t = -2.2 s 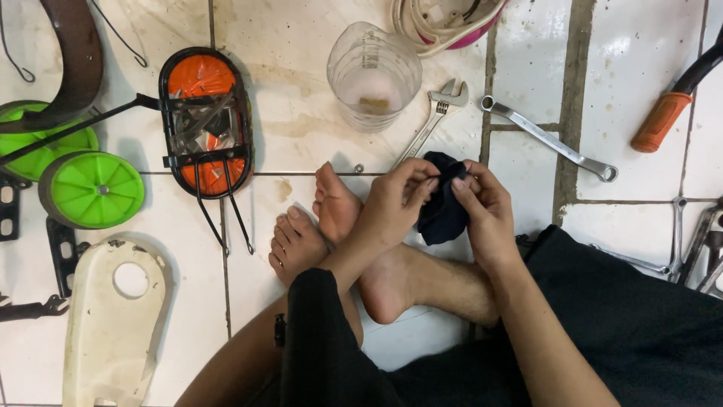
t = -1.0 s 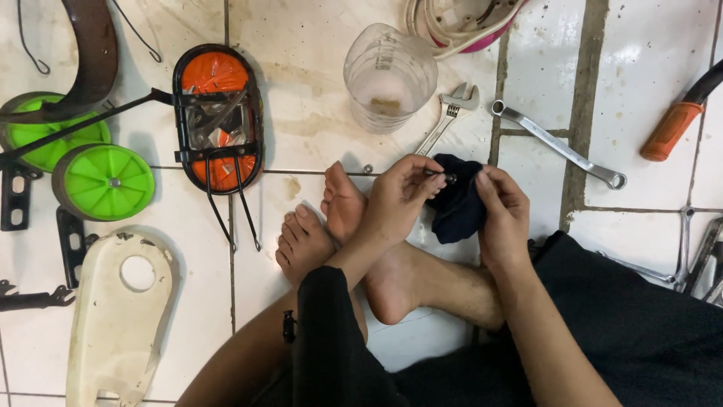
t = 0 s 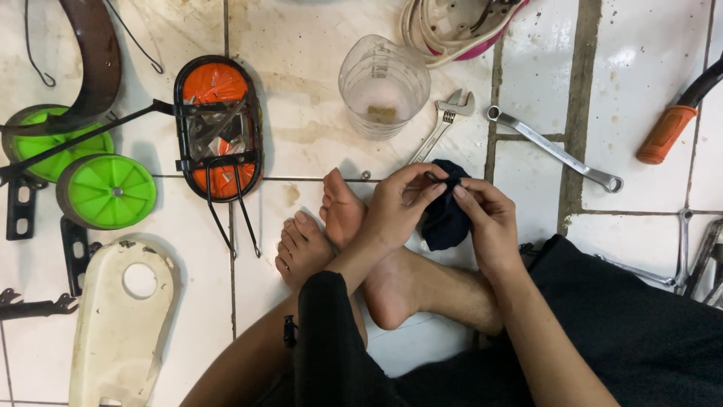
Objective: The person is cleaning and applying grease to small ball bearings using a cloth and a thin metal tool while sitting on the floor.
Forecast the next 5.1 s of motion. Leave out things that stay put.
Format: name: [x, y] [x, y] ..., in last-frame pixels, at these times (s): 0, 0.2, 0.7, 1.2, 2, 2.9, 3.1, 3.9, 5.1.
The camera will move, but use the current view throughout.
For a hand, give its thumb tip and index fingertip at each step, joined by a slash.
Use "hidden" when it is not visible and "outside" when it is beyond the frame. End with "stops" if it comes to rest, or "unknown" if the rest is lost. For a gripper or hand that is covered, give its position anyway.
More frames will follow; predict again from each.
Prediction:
small dark metal bolt: [442, 181] [431, 177] [435, 170] [444, 172] [461, 184] stops
left hand: [446, 185]/[445, 173] [435, 175]/[441, 172] [443, 178]/[448, 164] [439, 187]/[439, 151] [460, 197]/[455, 182] [455, 184]/[457, 179] [456, 194]/[457, 186] [458, 200]/[457, 182] [453, 188]/[457, 180]
right hand: [462, 191]/[460, 184] [479, 182]/[474, 176] [473, 183]/[466, 175] [475, 181]/[467, 171] [468, 188]/[461, 177] stops

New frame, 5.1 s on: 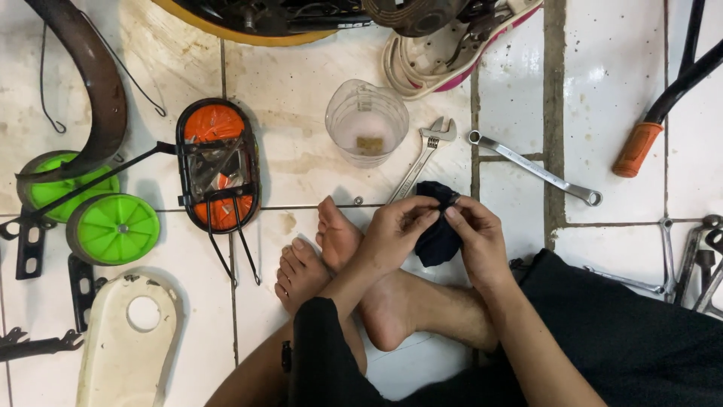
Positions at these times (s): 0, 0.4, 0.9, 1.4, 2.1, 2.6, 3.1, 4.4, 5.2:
small dark metal bolt: [447, 202] [449, 200] [448, 204] [446, 205] [420, 202] [373, 207] [367, 209] [379, 210] [367, 218]
left hand: [436, 210]/[440, 202] [437, 208]/[440, 202] [435, 207]/[442, 208] [304, 239]/[293, 248] [411, 213]/[411, 216] [361, 215]/[364, 205] [349, 212]/[361, 214] [366, 215]/[368, 233] [370, 225]/[367, 238]
right hand: [448, 209]/[448, 198] [450, 208]/[450, 199] [448, 210]/[446, 201] [446, 208]/[439, 202] [419, 209]/[417, 203] [375, 220]/[375, 202] [377, 215]/[375, 212] [380, 212]/[374, 216] [372, 227]/[367, 215]

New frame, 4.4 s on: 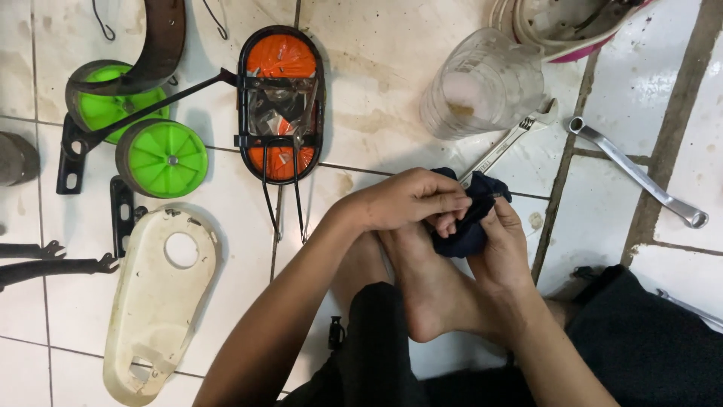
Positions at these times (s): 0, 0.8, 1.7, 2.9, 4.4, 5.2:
small dark metal bolt: [481, 198] [469, 205] [459, 192] [460, 183] stops
left hand: [467, 201]/[464, 221] [472, 214]/[461, 227] [458, 194]/[439, 208] [448, 183]/[437, 193] [455, 190]/[440, 198] [457, 185]/[439, 196]
right hand: [480, 200]/[470, 202] [472, 217]/[471, 202] [458, 205]/[462, 190] [485, 183]/[488, 170] [465, 195]/[468, 184] [462, 192]/[465, 181]

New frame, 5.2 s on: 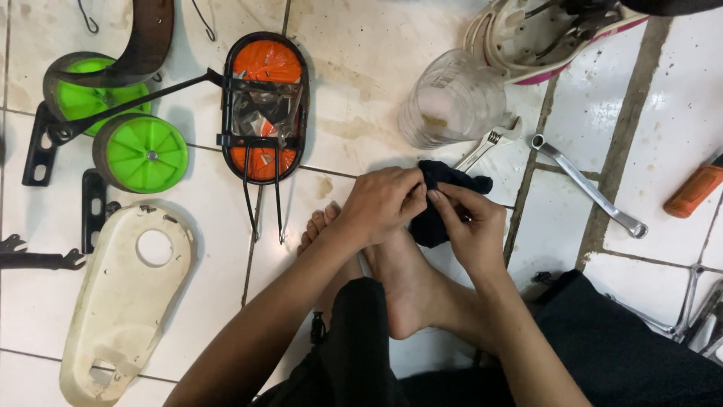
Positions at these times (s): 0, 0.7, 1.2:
right hand: [434, 194]/[437, 185] [436, 195]/[439, 185] [496, 191]/[501, 192]

